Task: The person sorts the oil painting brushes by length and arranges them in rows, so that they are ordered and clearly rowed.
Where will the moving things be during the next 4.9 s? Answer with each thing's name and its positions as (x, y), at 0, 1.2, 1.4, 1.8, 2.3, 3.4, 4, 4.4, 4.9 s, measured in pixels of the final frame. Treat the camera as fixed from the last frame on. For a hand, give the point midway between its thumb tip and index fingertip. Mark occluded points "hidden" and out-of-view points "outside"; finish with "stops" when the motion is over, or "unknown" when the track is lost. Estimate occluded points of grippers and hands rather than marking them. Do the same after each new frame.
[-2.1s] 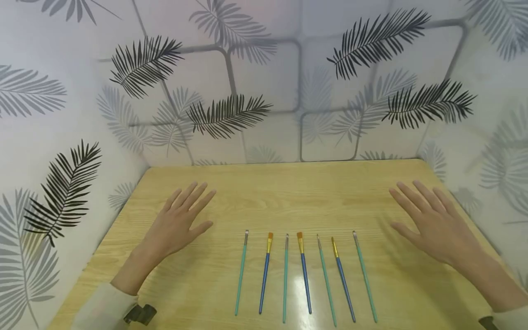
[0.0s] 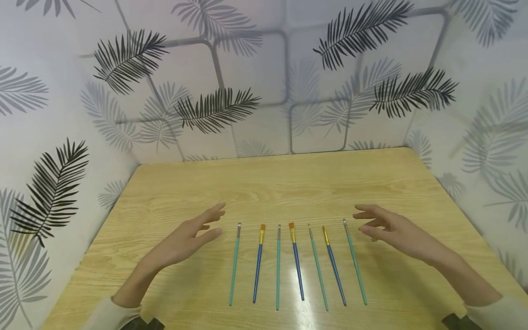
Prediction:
left hand: (226, 211) (246, 225) (249, 227) (254, 233) (259, 238) (262, 252) (259, 252) stops
right hand: (352, 213) (337, 228) (335, 232) (334, 236) (332, 240) (327, 247) (326, 250) stops

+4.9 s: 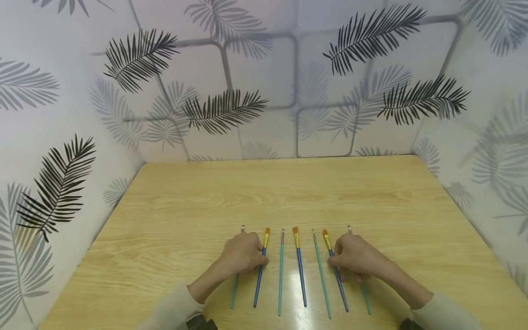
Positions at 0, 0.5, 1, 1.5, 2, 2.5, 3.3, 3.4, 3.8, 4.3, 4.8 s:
blue paintbrush with gold ferrule: (261, 267) (264, 269) (263, 263) (264, 258) (261, 251) (261, 245) (262, 234) (262, 232) (263, 228) (265, 223) (262, 216)
blue paintbrush with gold ferrule: (337, 270) (338, 271) (337, 267) (338, 263) (335, 253) (330, 245) (327, 234) (327, 232) (328, 230) (328, 224) (324, 218)
left hand: (261, 253) (265, 254) (267, 243) (267, 238) (264, 232) (265, 227) (265, 219) (265, 218) (266, 215) (268, 209) (265, 205)
right hand: (328, 256) (332, 255) (331, 251) (332, 247) (329, 240) (324, 230) (321, 223) (321, 222) (322, 220) (323, 214) (320, 208)

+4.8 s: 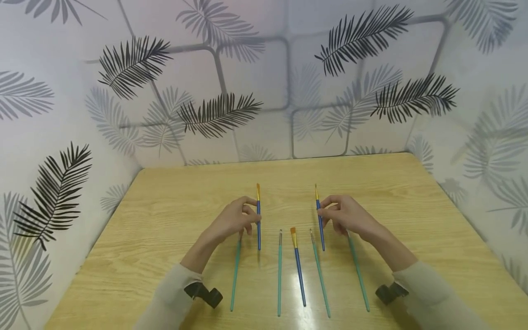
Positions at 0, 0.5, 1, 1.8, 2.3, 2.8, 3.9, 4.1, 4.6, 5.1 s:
blue paintbrush with gold ferrule: (259, 217) (260, 211) (262, 205) (262, 201) (264, 198) stops
blue paintbrush with gold ferrule: (320, 217) (316, 211) (313, 206) (307, 201) (301, 197) (297, 196) (286, 196) stops
left hand: (262, 206) (263, 201) (265, 197) (263, 193) (267, 192) stops
right hand: (315, 208) (312, 203) (309, 198) (303, 193) (298, 190) (295, 190) (285, 190) stops

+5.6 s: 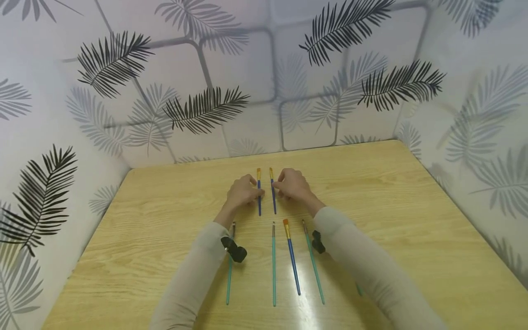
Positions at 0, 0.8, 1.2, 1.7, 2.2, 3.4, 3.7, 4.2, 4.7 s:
left hand: (261, 186) (259, 190) (260, 193) (263, 196) (263, 197) (264, 208) (265, 211) (267, 222) (268, 228)
right hand: (277, 183) (283, 187) (282, 188) (283, 189) (283, 190) (287, 200) (287, 203) (288, 209) (287, 214)

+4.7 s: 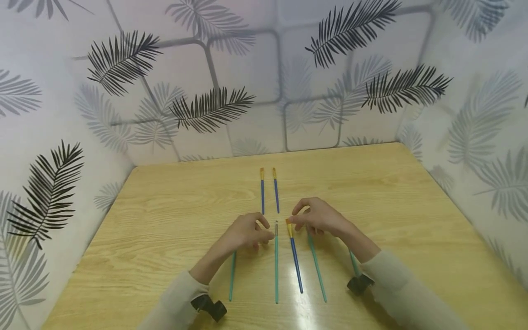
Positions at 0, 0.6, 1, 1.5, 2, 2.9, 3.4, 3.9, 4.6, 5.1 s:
left hand: (272, 227) (273, 235) (273, 236) (274, 237) (274, 240) (277, 240) (276, 240) stops
right hand: (290, 214) (290, 217) (290, 219) (291, 224) (292, 232) (294, 238) (294, 245) (294, 245) (296, 243) (293, 238)

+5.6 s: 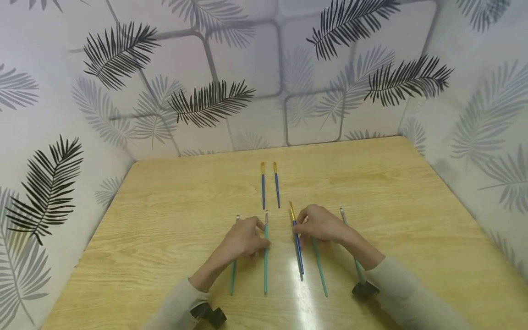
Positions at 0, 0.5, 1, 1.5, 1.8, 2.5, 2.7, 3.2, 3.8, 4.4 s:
wide blue paintbrush with gold ferrule: (296, 237) (297, 228) (298, 221) (298, 216) (297, 211) (297, 199) (297, 197) (296, 192) (297, 191) (297, 187)
thin teal paintbrush: (266, 252) (259, 251) (251, 254) (247, 253) stops
left hand: (268, 231) (261, 231) (254, 232) (250, 232) (249, 233) (248, 233) (248, 234) (248, 235) (249, 234) (263, 229)
right hand: (293, 225) (294, 215) (295, 209) (295, 205) (294, 201) (295, 190) (295, 189) (294, 184) stops

